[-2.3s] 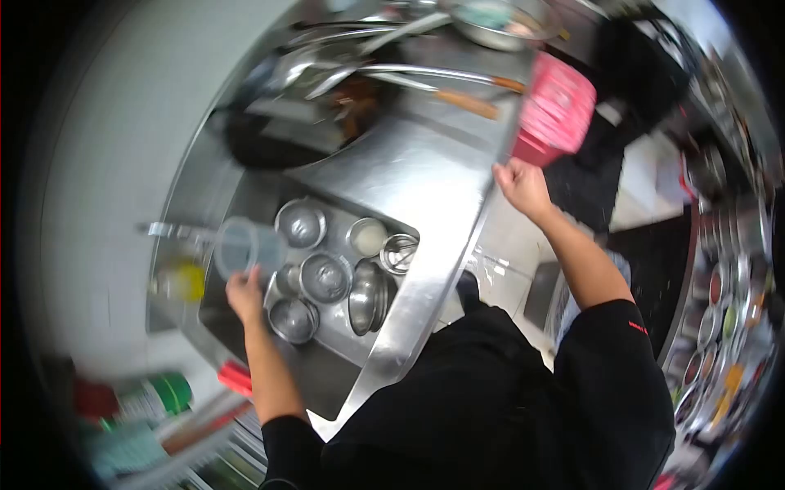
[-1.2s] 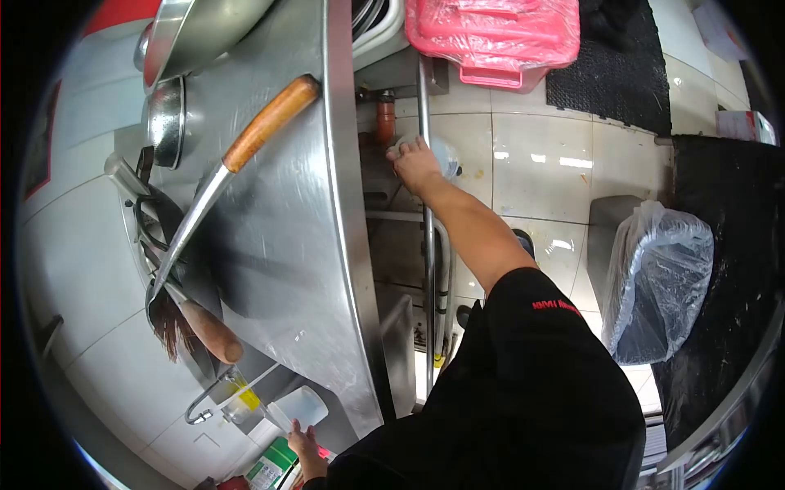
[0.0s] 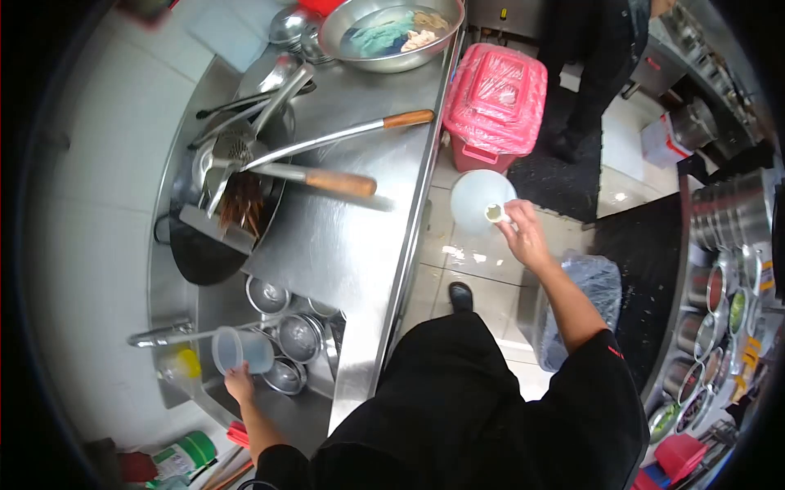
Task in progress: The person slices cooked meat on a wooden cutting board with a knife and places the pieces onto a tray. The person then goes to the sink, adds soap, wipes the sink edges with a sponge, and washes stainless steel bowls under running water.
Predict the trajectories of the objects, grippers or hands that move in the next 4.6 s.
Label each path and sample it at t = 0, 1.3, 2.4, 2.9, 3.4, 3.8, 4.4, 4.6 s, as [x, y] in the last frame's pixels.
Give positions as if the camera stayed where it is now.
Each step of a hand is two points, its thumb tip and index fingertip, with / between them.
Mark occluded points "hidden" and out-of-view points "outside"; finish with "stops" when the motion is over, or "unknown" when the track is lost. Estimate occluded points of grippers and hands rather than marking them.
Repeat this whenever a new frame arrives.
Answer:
translucent plastic tub: [242, 352] [264, 395] [270, 396] [271, 395] [266, 392] [247, 375] stops
green scouring sponge: hidden [273, 395] [281, 398] [282, 397] [277, 395] [256, 382] stops
large white plastic jug: [482, 202] [231, 349] [226, 354] [231, 352] [227, 360] [211, 376] [187, 376] [180, 378]
left hand: [243, 362]/[240, 372] [279, 424]/[270, 425] [284, 425]/[276, 425] [286, 425]/[277, 425] [279, 421]/[271, 420] [262, 407]/[254, 406] stops
right hand: [497, 222]/[503, 212] [212, 336]/[215, 326] [201, 340]/[205, 330] [207, 339]/[210, 327] [203, 351]/[203, 340] [221, 393]/[217, 385] [214, 400]/[216, 394] [210, 400]/[211, 396]

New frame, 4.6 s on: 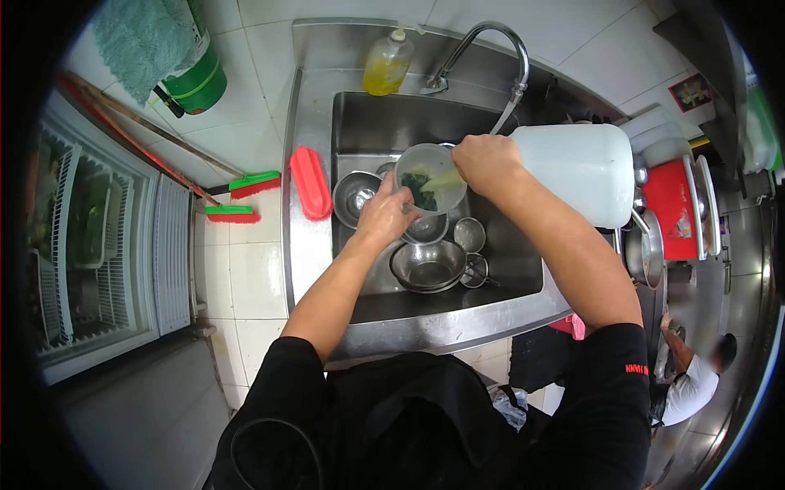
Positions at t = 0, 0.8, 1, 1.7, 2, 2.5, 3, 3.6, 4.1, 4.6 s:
translucent plastic tub: [430, 179] [432, 176] [424, 168] [412, 215] [375, 250] [374, 239] [373, 247] stops
green scouring sponge: [418, 190] [425, 190] [418, 184] hidden hidden hidden hidden [375, 249] stops
large white plastic jug: [567, 174] [558, 182] [522, 198] [589, 363] [554, 356] [563, 316] hidden hidden hidden hidden
stainless steel bowl: [427, 228] [427, 228] [427, 228] [427, 228] [427, 228] [427, 228] [427, 228] [427, 228] [436, 200] [433, 132]
left hand: [414, 217]/[407, 204] [417, 216]/[409, 202] [411, 208]/[401, 195] [405, 244]/[392, 233] [369, 263]/[357, 255] [365, 271]/[353, 263] [354, 293]/[347, 279] [403, 213]/[388, 211] [435, 191]/[431, 184] [409, 134]/[402, 138]
right hand: [471, 169]/[470, 168] [470, 166]/[469, 163] [472, 159]/[482, 148] [610, 349]/[609, 356] [569, 349]/[565, 354] [567, 324]/[562, 326] [537, 277]/[536, 276] [555, 329]/[554, 336] [538, 239]/[540, 244] [484, 152]/[477, 159]

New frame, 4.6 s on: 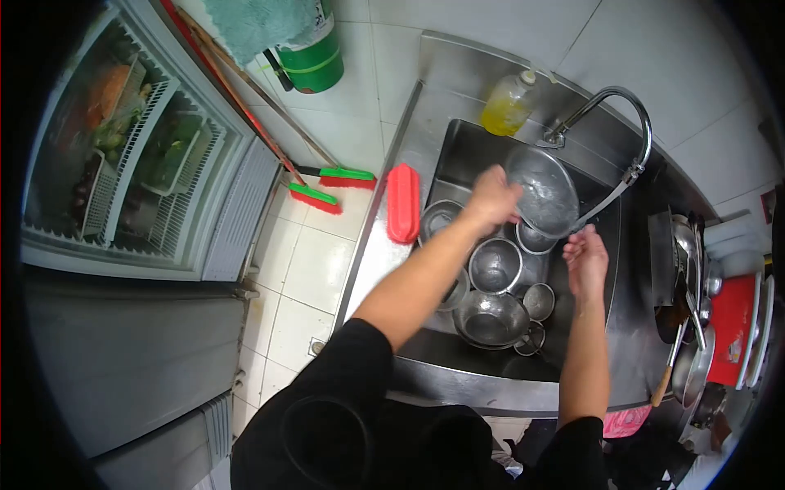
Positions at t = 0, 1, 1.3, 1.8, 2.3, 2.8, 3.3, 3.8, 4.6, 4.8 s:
stainless steel bowl: [541, 191] [351, 92] [388, 92] [510, 194] [504, 261] [514, 260] stops
yellow dish soap pump bottle: [508, 104] [517, 103] [509, 116] [623, 329] [634, 353] stops
red scrub brush: [402, 203] [402, 203] [402, 203] [402, 203] [402, 203] [402, 203] [469, 90] [497, 105] [496, 105] [439, 87]
left hand: [517, 185]/[509, 187] [319, 94]/[317, 81] [348, 101]/[340, 81] [480, 187]/[468, 165] [485, 260]/[476, 246] [517, 251]/[515, 225] [466, 114]/[484, 80] [494, 117]/[510, 108] [501, 115]/[510, 105] [457, 101]/[464, 89]
right hand: [584, 227]/[575, 231] [482, 110]/[528, 100] [502, 111]/[541, 97] [615, 330]/[648, 309] [633, 358]/[664, 360] [559, 380]/[585, 364] [549, 363]/[567, 356] [550, 362]/[564, 355] [550, 364]/[558, 362] [550, 364]/[559, 364]

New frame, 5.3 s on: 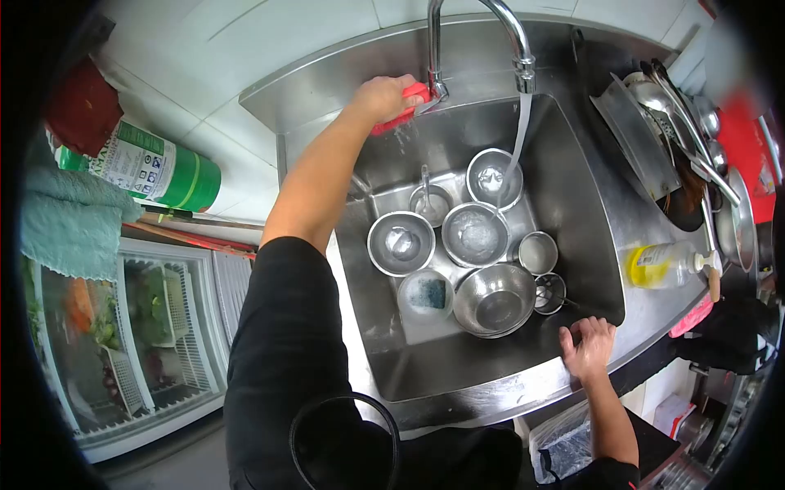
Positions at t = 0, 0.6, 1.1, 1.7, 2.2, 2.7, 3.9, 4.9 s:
red scrub brush: [399, 108] [381, 27] [288, 63] [330, 86] [359, 98] [441, 80] [450, 78] [382, 140]
left hand: [421, 93]/[408, 85] [383, 46]/[376, 29] [306, 57]/[295, 48] [319, 101]/[338, 85] [371, 100]/[382, 82] [449, 92]/[442, 69] [456, 86]/[444, 61] [392, 139]/[373, 134]

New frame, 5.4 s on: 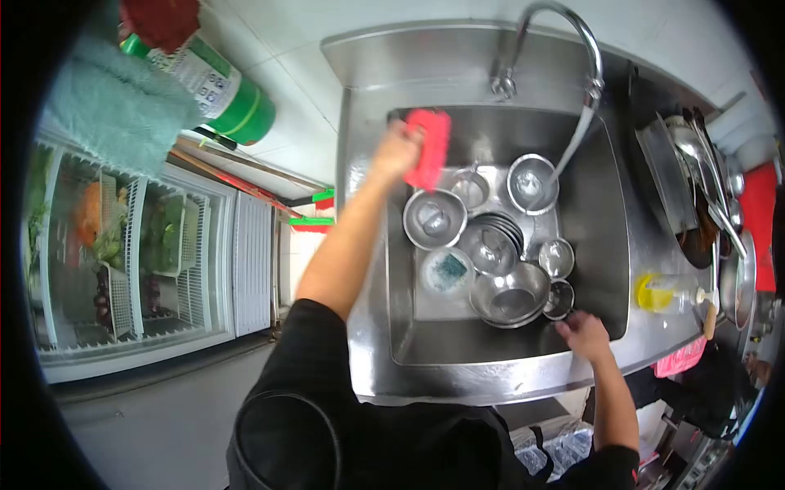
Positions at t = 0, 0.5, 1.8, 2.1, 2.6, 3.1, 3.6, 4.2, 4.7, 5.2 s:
red scrub brush: [426, 149] [461, 176] [358, 204] stops
left hand: [418, 129]/[407, 132] [466, 156]/[450, 153] [520, 146]/[532, 153] [508, 89]/[532, 85] [442, 86]/[454, 84] [445, 102]/[434, 102] [487, 94]/[509, 98] [384, 84]/[345, 82] [484, 150]/[478, 133] [668, 324]/[674, 268]
right hand: [558, 321]/[568, 323] [570, 132]/[560, 133] [572, 146]/[557, 140] [574, 93]/[554, 81] [510, 82]/[485, 86] [573, 161]/[555, 160] [538, 99]/[518, 94] [547, 197]/[531, 204] [564, 257]/[550, 259] [639, 325]/[645, 324]

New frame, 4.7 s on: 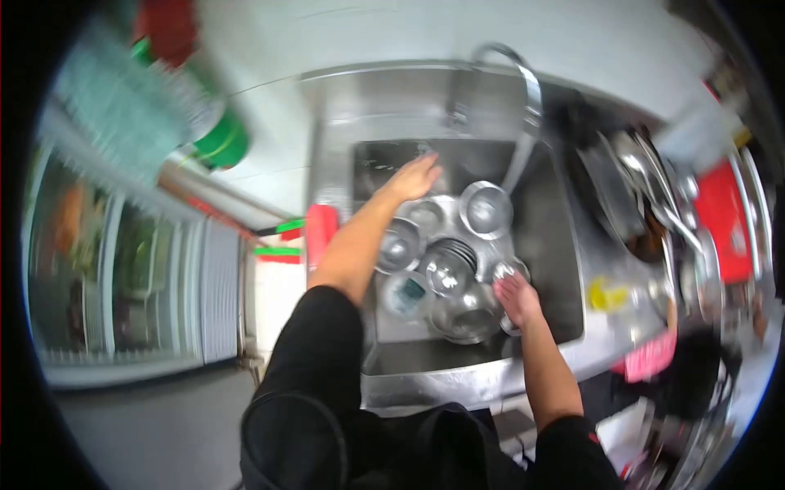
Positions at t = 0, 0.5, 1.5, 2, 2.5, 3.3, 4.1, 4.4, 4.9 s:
translucent plastic tub: [405, 295] [405, 295] [405, 295] [410, 293] [433, 259] [376, 142] [349, 124] stops
green scouring sponge: [410, 293] [410, 293] [410, 293] [411, 291] [431, 262] [374, 145] hidden hidden [323, 105]
yellow dish soap pump bottle: [616, 296] [620, 294] [404, 105] [400, 113] stops
red scrub brush: [321, 232] [321, 232] [321, 232] [321, 232] [321, 232] [321, 232] [321, 232] [321, 220] [89, 132]
left hand: [439, 178]/[433, 163] [625, 320]/[624, 268] [409, 114]/[387, 99] [413, 261]/[409, 257] [404, 251]/[407, 242] [331, 142]/[335, 133] [340, 228]/[318, 187] [341, 252]/[319, 212] [102, 149]/[78, 153]
right hand: [516, 272]/[504, 275] [597, 326]/[603, 325] [587, 301]/[614, 299] [587, 301]/[613, 298] [584, 300]/[609, 294] [486, 163]/[470, 171] [337, 133]/[342, 123] [346, 130]/[346, 122] [328, 109]/[353, 93]

